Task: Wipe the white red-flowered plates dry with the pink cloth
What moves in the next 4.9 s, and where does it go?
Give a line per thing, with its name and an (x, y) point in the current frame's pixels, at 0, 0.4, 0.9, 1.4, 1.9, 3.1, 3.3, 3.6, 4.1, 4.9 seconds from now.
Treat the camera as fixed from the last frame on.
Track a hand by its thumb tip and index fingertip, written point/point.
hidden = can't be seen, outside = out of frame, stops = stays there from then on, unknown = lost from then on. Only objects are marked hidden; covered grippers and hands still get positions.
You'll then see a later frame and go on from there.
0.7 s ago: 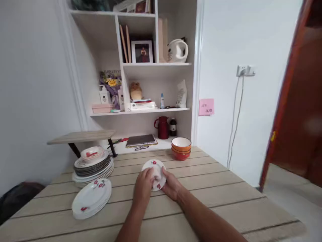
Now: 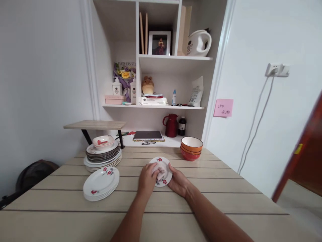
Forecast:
small white red-flowered plate: (160, 171) (159, 171) (156, 172) (156, 171) (154, 174) (159, 169) (153, 173) (155, 170) (152, 178) (155, 172)
pink cloth: (159, 172) (158, 170) (162, 172) (151, 168) (157, 167) (163, 173) (158, 168) (159, 165) (158, 169) (162, 172)
left hand: (155, 170)/(157, 163) (155, 172)/(157, 166) (162, 177)/(166, 166) (155, 172)/(154, 166) (153, 168)/(154, 159) (160, 175)/(162, 164) (153, 170)/(156, 159) (155, 169)/(156, 160) (157, 170)/(159, 162) (158, 174)/(165, 165)
right hand: (167, 163)/(159, 165) (165, 162)/(157, 164) (164, 162)/(156, 165) (163, 162)/(155, 164) (163, 164)/(155, 167) (167, 161)/(159, 163) (162, 163)/(151, 167) (166, 161)/(153, 165) (162, 162)/(153, 168) (166, 160)/(155, 165)

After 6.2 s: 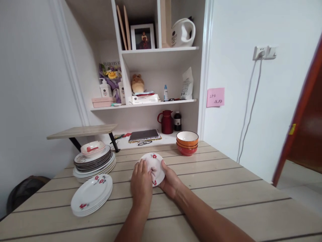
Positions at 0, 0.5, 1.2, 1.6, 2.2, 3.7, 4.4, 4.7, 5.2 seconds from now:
small white red-flowered plate: (152, 169) (148, 176) (151, 171) (161, 163) (149, 181) (153, 172) (160, 166) (156, 169) (153, 172)
pink cloth: (151, 171) (152, 170) (159, 173) (154, 174) (150, 167) (156, 173) (164, 177) (158, 171) (147, 167)
left hand: (148, 170)/(146, 161) (147, 170)/(148, 157) (155, 176)/(158, 163) (150, 175)/(154, 165) (144, 171)/(145, 158) (152, 174)/(151, 163) (158, 180)/(162, 165) (153, 173)/(152, 161) (144, 171)/(147, 161)
right hand: (161, 160)/(151, 162) (158, 161)/(147, 166) (162, 160)/(152, 163) (171, 155)/(160, 156) (156, 165)/(149, 172) (159, 162)/(153, 165) (167, 156)/(159, 160) (162, 160)/(155, 164) (159, 162)/(153, 165)

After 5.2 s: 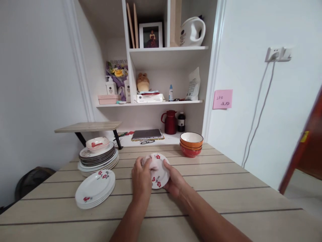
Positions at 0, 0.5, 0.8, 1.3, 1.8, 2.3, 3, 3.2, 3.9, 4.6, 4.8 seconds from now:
small white red-flowered plate: (156, 171) (156, 171) (155, 172) (159, 168) (161, 166) (162, 165) (159, 164) (160, 166) (159, 170) (155, 173) (162, 165)
pink cloth: (150, 165) (153, 164) (155, 163) (157, 165) (166, 173) (160, 164) (164, 165) (153, 161) (156, 165) (152, 166) (164, 172)
left hand: (146, 168)/(150, 159) (154, 168)/(151, 157) (158, 170)/(160, 158) (152, 168)/(153, 156) (165, 177)/(168, 163) (155, 172)/(158, 159) (160, 167)/(159, 159) (148, 160)/(147, 160) (151, 170)/(155, 157) (147, 172)/(149, 162) (158, 179)/(165, 166)
right hand: (162, 161)/(156, 164) (162, 162)/(158, 161) (163, 161)/(155, 163) (165, 158)/(157, 161) (169, 158)/(159, 159) (170, 156)/(160, 157) (167, 157)/(158, 157) (168, 158)/(158, 157) (166, 160)/(157, 162) (163, 162)/(155, 165) (170, 156)/(161, 161)

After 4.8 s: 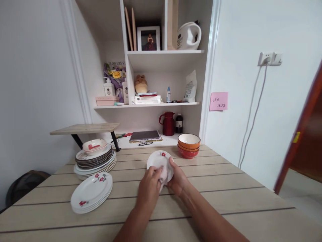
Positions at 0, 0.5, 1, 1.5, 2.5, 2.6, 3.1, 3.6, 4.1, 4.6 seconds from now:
small white red-flowered plate: (160, 167) (157, 171) (154, 175) (159, 169) (151, 175) (150, 180) (158, 169) (152, 175) (157, 169) (154, 174)
pink cloth: (162, 174) (151, 173) (154, 171) (156, 171) (158, 173) (147, 166) (164, 175) (155, 167) (160, 170) (152, 170)
left hand: (156, 181)/(163, 168) (146, 175)/(148, 166) (148, 175)/(147, 168) (150, 180)/(153, 160) (151, 179)/(154, 161) (142, 174)/(141, 159) (167, 190)/(163, 163) (153, 171)/(154, 160) (160, 176)/(161, 163) (153, 173)/(150, 163)
right hand: (168, 158)/(159, 163) (165, 161)/(156, 163) (161, 163)/(153, 167) (167, 159)/(157, 162) (160, 163)/(152, 168) (157, 166)/(150, 170) (165, 161)/(158, 165) (159, 163)/(151, 168) (166, 159)/(156, 163) (162, 163)/(152, 166)

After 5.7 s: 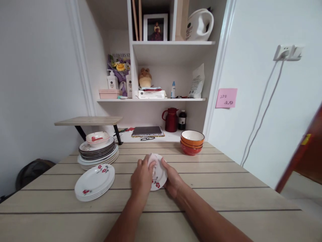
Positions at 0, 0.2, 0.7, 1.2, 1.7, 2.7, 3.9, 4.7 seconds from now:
small white red-flowered plate: (153, 172) (156, 168) (156, 170) (159, 166) (157, 169) (155, 172) (156, 165) (163, 161)
pink cloth: (152, 164) (149, 167) (157, 166) (166, 168) (158, 162) (158, 161) (164, 164) (168, 165)
left hand: (152, 162)/(149, 156) (150, 164)/(146, 159) (157, 166)/(153, 161) (160, 175)/(160, 163) (154, 172)/(152, 152) (156, 166)/(161, 157) (161, 170)/(165, 159) (162, 175)/(173, 167)
right hand: (161, 159)/(153, 164) (164, 158)/(157, 161) (162, 159)/(156, 163) (168, 157)/(160, 160) (163, 159)/(155, 161) (162, 157)/(151, 162) (168, 155)/(158, 159) (174, 151)/(162, 156)

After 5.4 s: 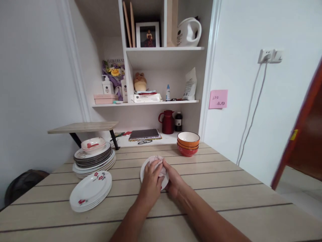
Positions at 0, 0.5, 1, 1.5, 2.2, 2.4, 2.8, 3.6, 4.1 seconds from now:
small white red-flowered plate: (154, 173) (153, 175) (161, 166) (153, 175) (155, 173) (155, 174) (158, 170) (159, 169) (161, 165)
pink cloth: (158, 167) (147, 166) (163, 170) (159, 168) (153, 164) (159, 165) (152, 164) (151, 164) (167, 170)
left hand: (159, 176)/(165, 164) (148, 172)/(153, 162) (158, 179)/(169, 167) (158, 175)/(162, 159) (151, 167)/(155, 156) (161, 173)/(165, 161) (153, 171)/(155, 159) (151, 169)/(152, 157) (166, 180)/(172, 166)
right hand: (162, 159)/(154, 165) (160, 160)/(153, 166) (169, 154)/(160, 160) (160, 161)/(153, 167) (162, 158)/(154, 165) (162, 158)/(155, 164) (163, 157)/(155, 162) (164, 157)/(156, 161) (169, 155)/(160, 159)

